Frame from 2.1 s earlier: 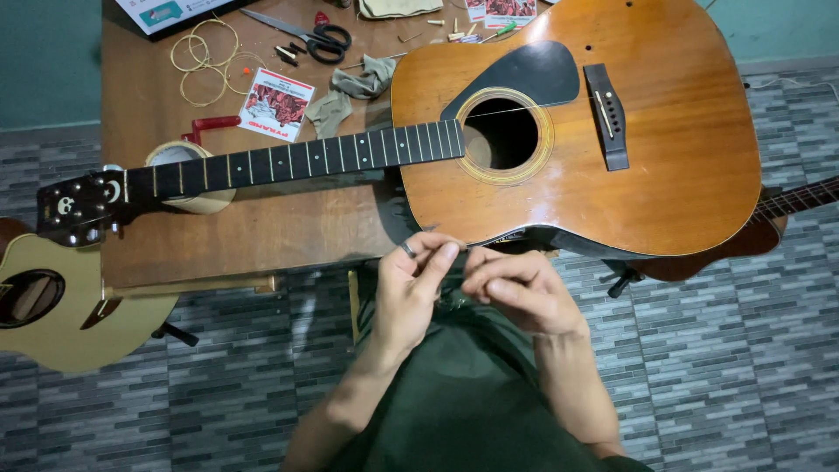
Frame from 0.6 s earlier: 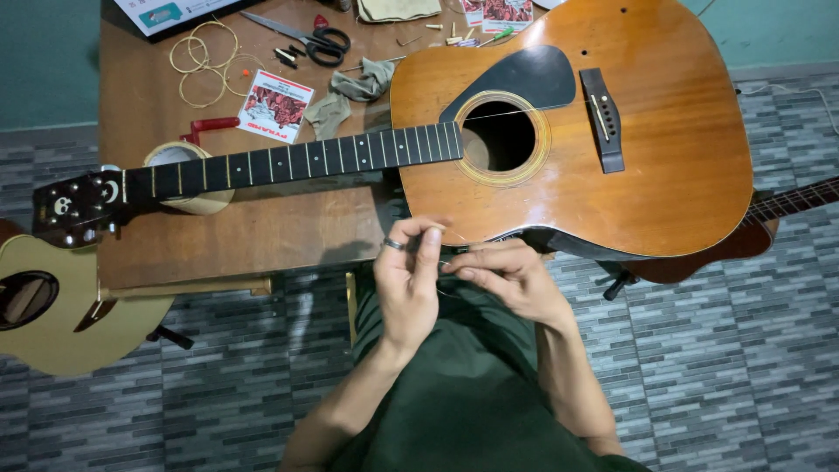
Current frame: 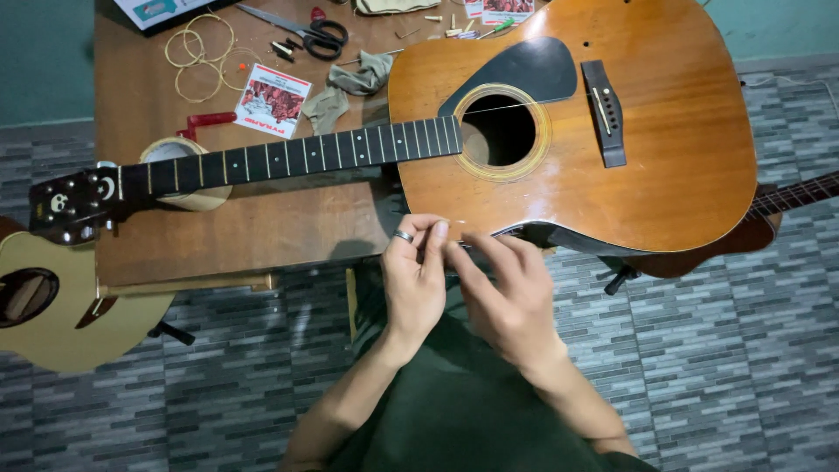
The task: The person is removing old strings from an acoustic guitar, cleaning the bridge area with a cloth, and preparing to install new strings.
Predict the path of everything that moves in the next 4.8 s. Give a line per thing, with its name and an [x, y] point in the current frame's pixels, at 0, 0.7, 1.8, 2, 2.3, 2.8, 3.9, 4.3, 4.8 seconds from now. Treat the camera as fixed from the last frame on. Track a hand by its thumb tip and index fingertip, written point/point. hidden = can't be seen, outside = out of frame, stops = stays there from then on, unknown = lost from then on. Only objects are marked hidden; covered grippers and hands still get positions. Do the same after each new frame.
thin steel guitar string: [454, 231] [446, 216] [459, 261] [466, 272] [462, 266] [453, 252] [467, 240] [497, 235] [490, 232]
left hand: [438, 224]/[448, 228] [401, 218]/[412, 216] [460, 270]/[438, 281] [458, 290]/[434, 304] [457, 284]/[438, 289] [478, 279]/[440, 269] [449, 240]/[451, 240] [485, 266]/[484, 268] [475, 254]/[468, 253]
right hand: [460, 262]/[449, 248] [469, 251]/[484, 227] [468, 263]/[455, 264] [477, 296]/[466, 307] [479, 277]/[468, 287] [471, 272]/[461, 252] [493, 231]/[489, 229] [499, 209]/[499, 223] [515, 206]/[515, 229]

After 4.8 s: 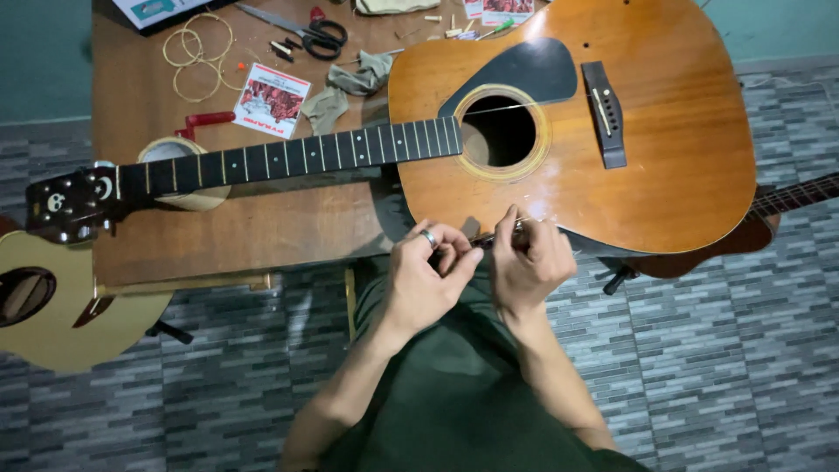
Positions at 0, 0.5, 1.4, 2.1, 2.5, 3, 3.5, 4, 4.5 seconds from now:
thin steel guitar string: [492, 231] [480, 234] [451, 228] [464, 209] [392, 270] [512, 270] [428, 357] [432, 242] [444, 242]
left hand: [476, 252]/[470, 251] [466, 245]/[429, 260] [441, 242]/[408, 260] [383, 204]/[368, 245] [323, 204]/[315, 243] [250, 219]/[246, 228] [308, 242]/[311, 249] [426, 240]/[420, 233] [433, 231]/[438, 241]
right hand: [516, 204]/[516, 228] [494, 218]/[495, 227] [454, 235]/[457, 225] [557, 231]/[530, 241] [585, 309]/[582, 327] [791, 259]/[755, 256] [589, 254]/[581, 262] [787, 320]/[761, 305] [463, 328]/[461, 324]

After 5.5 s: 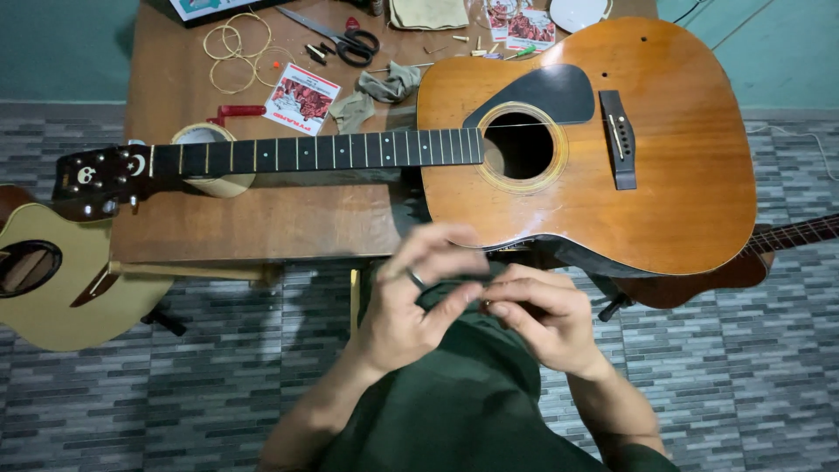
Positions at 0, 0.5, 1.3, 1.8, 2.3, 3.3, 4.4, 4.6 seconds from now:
thin steel guitar string: [482, 302] [473, 281] [488, 271] [485, 282] [476, 274] [471, 280] [479, 336] [408, 372]
left hand: [486, 288]/[476, 269] [450, 271]/[458, 275] [476, 274]/[480, 264] [469, 279]/[477, 272] [477, 265]/[480, 260] [442, 252]/[451, 254] [474, 347]/[488, 352] [429, 342]/[440, 338]
right hand: [488, 301]/[478, 296] [489, 293]/[484, 279] [497, 282]/[493, 276] [494, 282]/[489, 278] [474, 284]/[476, 276] [492, 280]/[494, 274] [468, 339]/[454, 342] [479, 292]/[465, 290]

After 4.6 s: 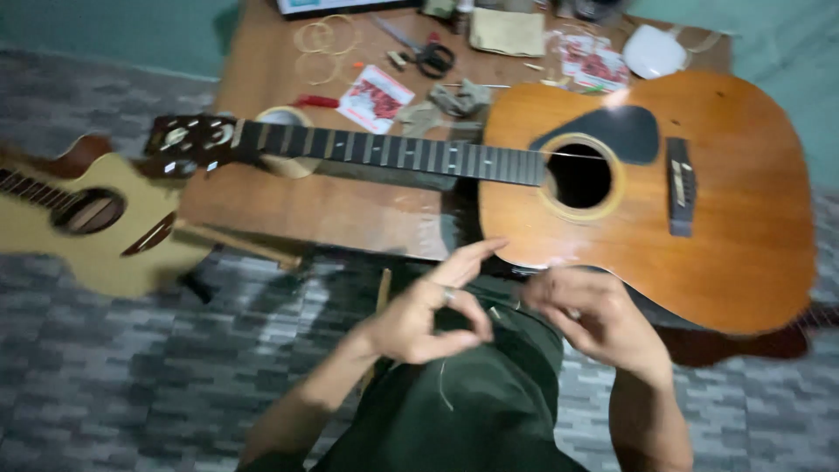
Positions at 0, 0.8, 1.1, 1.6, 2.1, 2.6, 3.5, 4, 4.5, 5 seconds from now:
thin steel guitar string: [452, 367] [481, 212] [468, 97] [502, 51] [481, 73] [484, 72] [486, 74] [487, 77] [494, 74] [476, 74]
left hand: [480, 341]/[490, 340] [225, 239]/[221, 237] [230, 89]/[230, 88] [317, 42]/[313, 46] [333, 71]/[332, 72] [336, 66]/[334, 72] [333, 69]/[332, 77] [333, 70]/[331, 77] [332, 89]/[332, 93] [336, 84]/[337, 87]
right hand: [532, 303]/[518, 300] [681, 198]/[667, 197] [749, 112]/[733, 110] [734, 62]/[731, 59] [651, 50]/[674, 68] [649, 50]/[682, 65] [646, 51]/[679, 62] [649, 53]/[684, 67] [679, 50]/[706, 49] [615, 33]/[691, 46]

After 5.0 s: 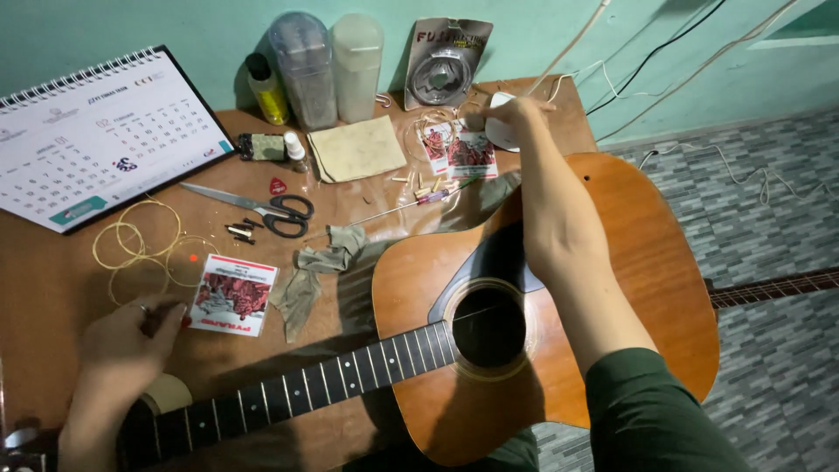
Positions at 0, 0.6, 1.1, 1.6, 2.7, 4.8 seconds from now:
thin steel guitar string: [347, 216] [346, 221] [369, 222] [368, 228] [383, 233] outside
left hand: [179, 314]/[184, 307] [176, 317]/[181, 311] [181, 317]/[186, 312] [181, 318]/[182, 311] [180, 328]/[180, 317] outside
right hand: [473, 113]/[548, 108] [482, 111]/[564, 116] [547, 139]/[574, 93] [544, 138]/[550, 133] [562, 120]/[576, 130] outside

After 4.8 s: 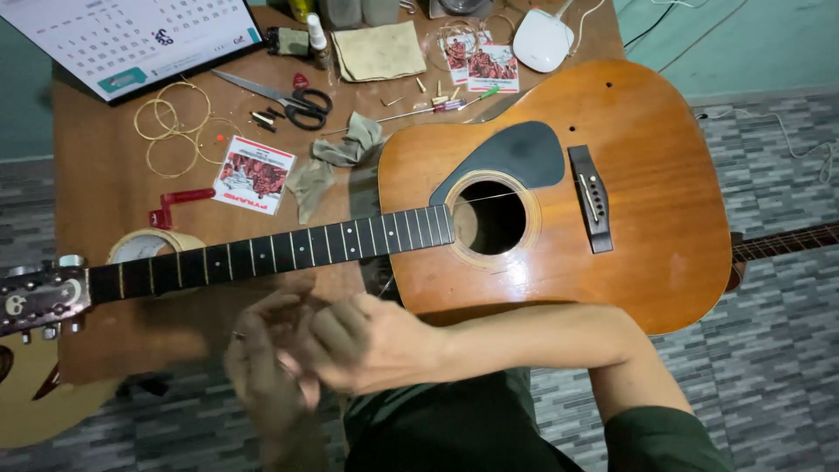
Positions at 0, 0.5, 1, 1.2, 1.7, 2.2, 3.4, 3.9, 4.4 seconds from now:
thin steel guitar string: [299, 334] [330, 307] [349, 184] [356, 175] [363, 145] hidden [593, 176] [567, 182] [372, 205]
thin green-handled tool: [481, 97] [481, 97] [481, 97] [481, 97] [481, 97] hidden [624, 177] stops
left hand: [249, 319]/[296, 300] [38, 359]/[78, 361] [136, 222]/[124, 241] [163, 213]/[126, 234] [187, 195]/[171, 193] [250, 187]/[241, 183] [587, 178]/[593, 173] [540, 188]/[550, 186] [8, 213]/[8, 214]
right hand: [311, 350]/[316, 334] [536, 275]/[529, 267] [544, 156]/[542, 151] [549, 153]/[540, 143] [548, 81]/[544, 70] [499, 82]/[497, 90] [633, 179]/[628, 175] [625, 176]/[628, 188] [604, 174]/[622, 182]

